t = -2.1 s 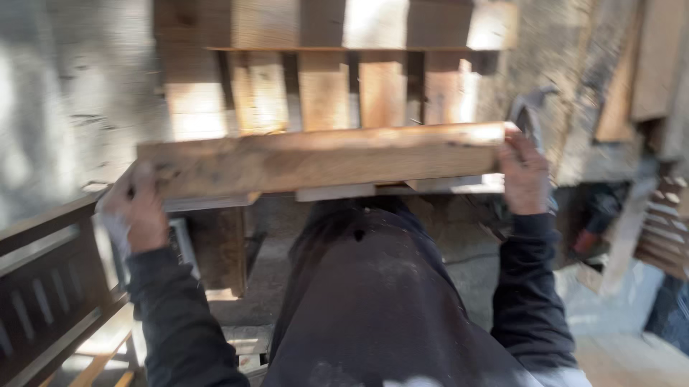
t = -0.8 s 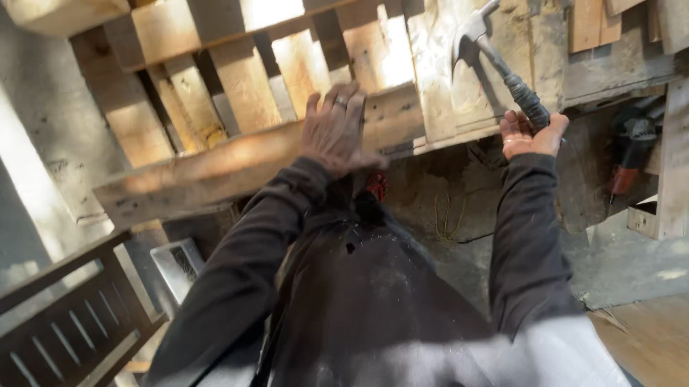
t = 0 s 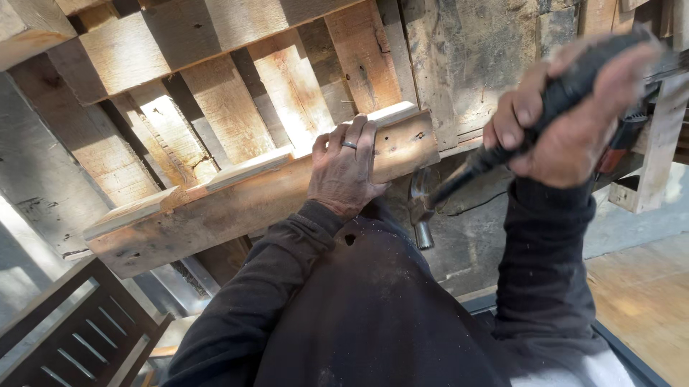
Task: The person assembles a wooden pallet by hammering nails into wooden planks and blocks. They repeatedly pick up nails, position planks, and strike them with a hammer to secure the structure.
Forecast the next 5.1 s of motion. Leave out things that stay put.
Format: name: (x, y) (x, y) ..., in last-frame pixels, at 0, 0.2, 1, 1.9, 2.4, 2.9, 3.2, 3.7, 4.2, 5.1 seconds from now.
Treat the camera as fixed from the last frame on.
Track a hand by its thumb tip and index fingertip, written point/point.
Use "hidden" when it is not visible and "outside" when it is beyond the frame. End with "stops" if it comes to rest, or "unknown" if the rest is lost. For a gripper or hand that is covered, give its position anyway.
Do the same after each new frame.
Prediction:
long wooden plank with nail holes: (269, 197) (263, 198) (258, 198) (262, 200) (280, 207) (285, 200) (268, 202) (261, 203) (256, 195) (255, 207)
claw hammer with black grip: (501, 151) (466, 99) (471, 102) (600, 93) (529, 97) (496, 100) stops
left hand: (388, 190)/(369, 123) (389, 193)/(371, 125) (390, 191)/(373, 125) (393, 189)/(373, 122) (393, 188)/(365, 121) (383, 182)/(361, 118) (356, 184)/(335, 123) (361, 177)/(335, 118) (368, 179)/(345, 163) (358, 197)/(316, 142)
right hand: (638, 97)/(554, 96) outside/(504, 15) outside/(508, 12) outside (568, 150)/(535, 149) (465, 155)/(464, 136) (431, 138)/(423, 139) (433, 142)/(428, 140) (411, 82)/(393, 86) (420, 155)/(422, 140)

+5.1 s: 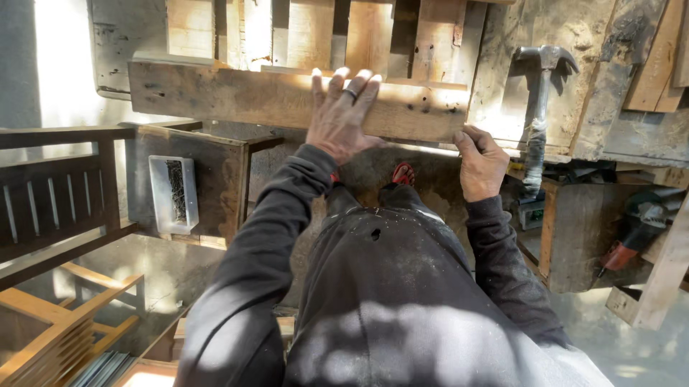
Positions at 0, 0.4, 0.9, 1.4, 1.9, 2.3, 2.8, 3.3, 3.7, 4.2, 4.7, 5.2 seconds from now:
long wooden plank with nail holes: (298, 102) (297, 101) (301, 93) (274, 85) (284, 84) (293, 74) (279, 122) stops
handful of nails: hidden hidden hidden hidden hidden hidden hidden hidden (159, 208) (139, 200) (157, 207) (121, 208)
left hand: (386, 151)/(375, 76) (384, 147)/(389, 81) (386, 129)/(382, 85) (166, 106)/(166, 101) (186, 100)/(201, 100) (188, 97)/(193, 96) (174, 163)/(180, 160) (154, 198)/(156, 198) (142, 199)/(156, 199) (130, 203)/(143, 189) (143, 205)/(146, 205) (105, 214)/(119, 211)
right hand: (457, 134)/(462, 126) (460, 132)/(462, 127) (465, 130)/(473, 124) (248, 135)/(237, 100) (203, 107)/(175, 43) (207, 98)/(172, 38) (130, 189)/(121, 184) (123, 205)/(113, 204) (122, 206)/(114, 204) (119, 204)/(118, 202) (123, 200)/(130, 201) (106, 207)/(110, 203)

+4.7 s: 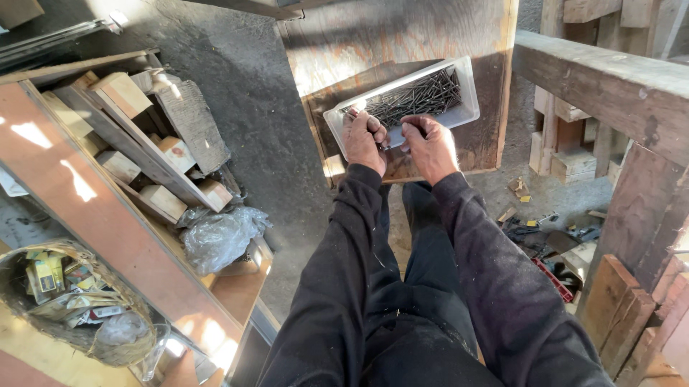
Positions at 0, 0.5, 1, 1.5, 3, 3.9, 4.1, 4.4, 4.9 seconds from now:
handful of nails: (368, 126) (385, 138) (577, 339) outside outside outside outside outside outside
left hand: (361, 94)/(362, 98) (342, 72)/(361, 105) (623, 243)/(614, 284) outside outside outside outside outside outside
right hand: (386, 104)/(380, 104) (394, 139)/(396, 128) (564, 383)/outside outside outside outside outside outside outside

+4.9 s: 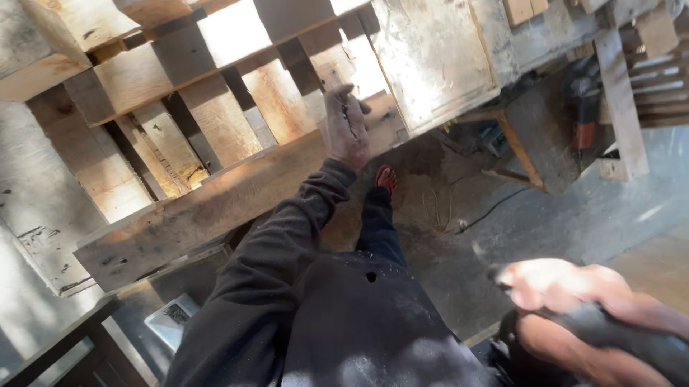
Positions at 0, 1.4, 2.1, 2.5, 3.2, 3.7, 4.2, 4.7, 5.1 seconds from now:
claw hammer with black grip: (630, 342) hidden (461, 199) (446, 198) (494, 214) (599, 278) (562, 244) (531, 216) (394, 173)
handful of nails: (348, 116) (336, 108) (330, 108) (307, 124) (317, 128) (286, 124) (288, 122) (289, 117) (271, 97)
left hand: (353, 101)/(353, 91) (348, 91)/(344, 87) (338, 93)/(342, 99) (330, 109)/(332, 111) (323, 120)/(321, 96) (288, 106)/(291, 104) (292, 105)/(290, 103) (290, 94)/(290, 85) (262, 70)/(266, 72)
right hand: (575, 312)/(561, 247) (659, 296)/(604, 270) (451, 237)/(447, 234) (426, 237)/(424, 232) (470, 240)/(457, 222) (562, 242)/(531, 231) (610, 244)/(587, 226) (502, 239)/(479, 211) (401, 182)/(396, 193)

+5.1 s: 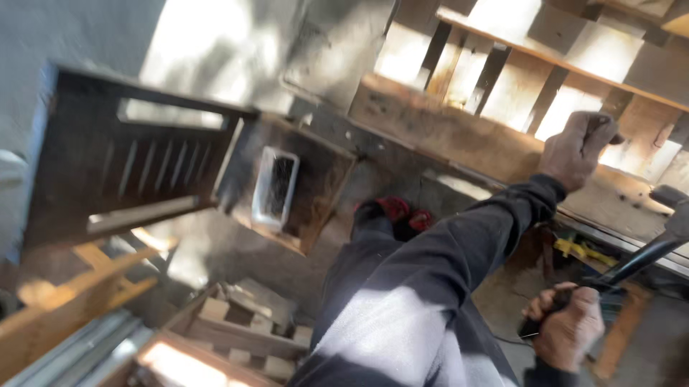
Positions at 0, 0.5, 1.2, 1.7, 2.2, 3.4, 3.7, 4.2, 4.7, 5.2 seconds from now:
claw hammer with black grip: (619, 274) (593, 173) (494, 194) (454, 211) (450, 205) (517, 177) (507, 187) outside outside outside
handful of nails: (592, 131) (475, 122) (341, 111) (388, 115) (400, 125) (362, 93) (358, 90) hidden hidden hidden
left hand: (628, 111)/(611, 112) (340, 111)/(348, 120) (343, 87)/(348, 96) (408, 111)/(409, 102) (419, 125)/(420, 113) (378, 72)/(368, 93) (369, 70)/(364, 96) (359, 64)/(363, 82) (360, 67)/(357, 80) (359, 69)/(357, 79)
right hand: (578, 280)/(552, 281) (582, 201)/(549, 199) (515, 190)/(490, 207) (434, 238)/(433, 241) (427, 237)/(426, 240) (546, 183)/(532, 219) (485, 228)/(487, 233) (598, 261)/(574, 223) (562, 208)/(541, 195) (577, 216)/(544, 210)

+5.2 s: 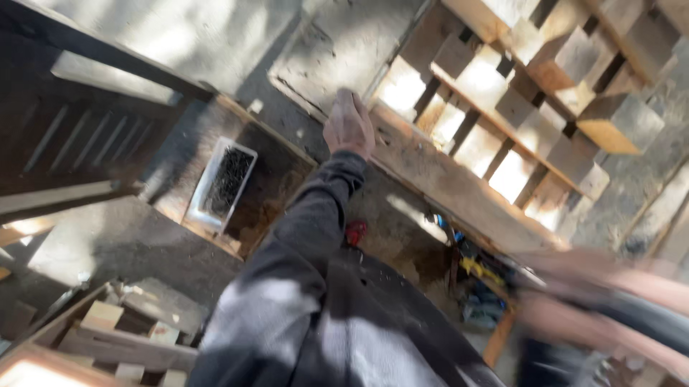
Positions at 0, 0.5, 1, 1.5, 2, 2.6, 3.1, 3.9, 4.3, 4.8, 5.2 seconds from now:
claw hammer with black grip: (635, 317) (590, 310) (445, 222) (403, 222) (404, 212) (511, 239) (531, 305) (391, 210) (408, 213) (512, 298) (473, 309)
handful of nails: hidden hidden (329, 137) (356, 139) (363, 146) hidden hidden hidden (297, 157) (385, 233) (418, 251)
left hand: (359, 94)/(353, 102) (363, 93)/(357, 98) (324, 113)/(333, 118) (370, 131)/(370, 121) (369, 132)/(375, 128) (350, 160)/(377, 103) (350, 146)/(366, 113) (353, 151)/(360, 135) (304, 140)/(310, 147) (394, 215)/(404, 214) (433, 231)/(439, 236)
right hand: (546, 275)/(516, 263) (539, 279)/(511, 271) (434, 243)/(432, 239) (392, 253)/(393, 255) (401, 247)/(398, 248) (488, 271)/(453, 264) (504, 285)/(480, 273) (398, 235)/(393, 241) (401, 246)/(397, 240) (479, 307)/(468, 303) (454, 325)/(440, 318)

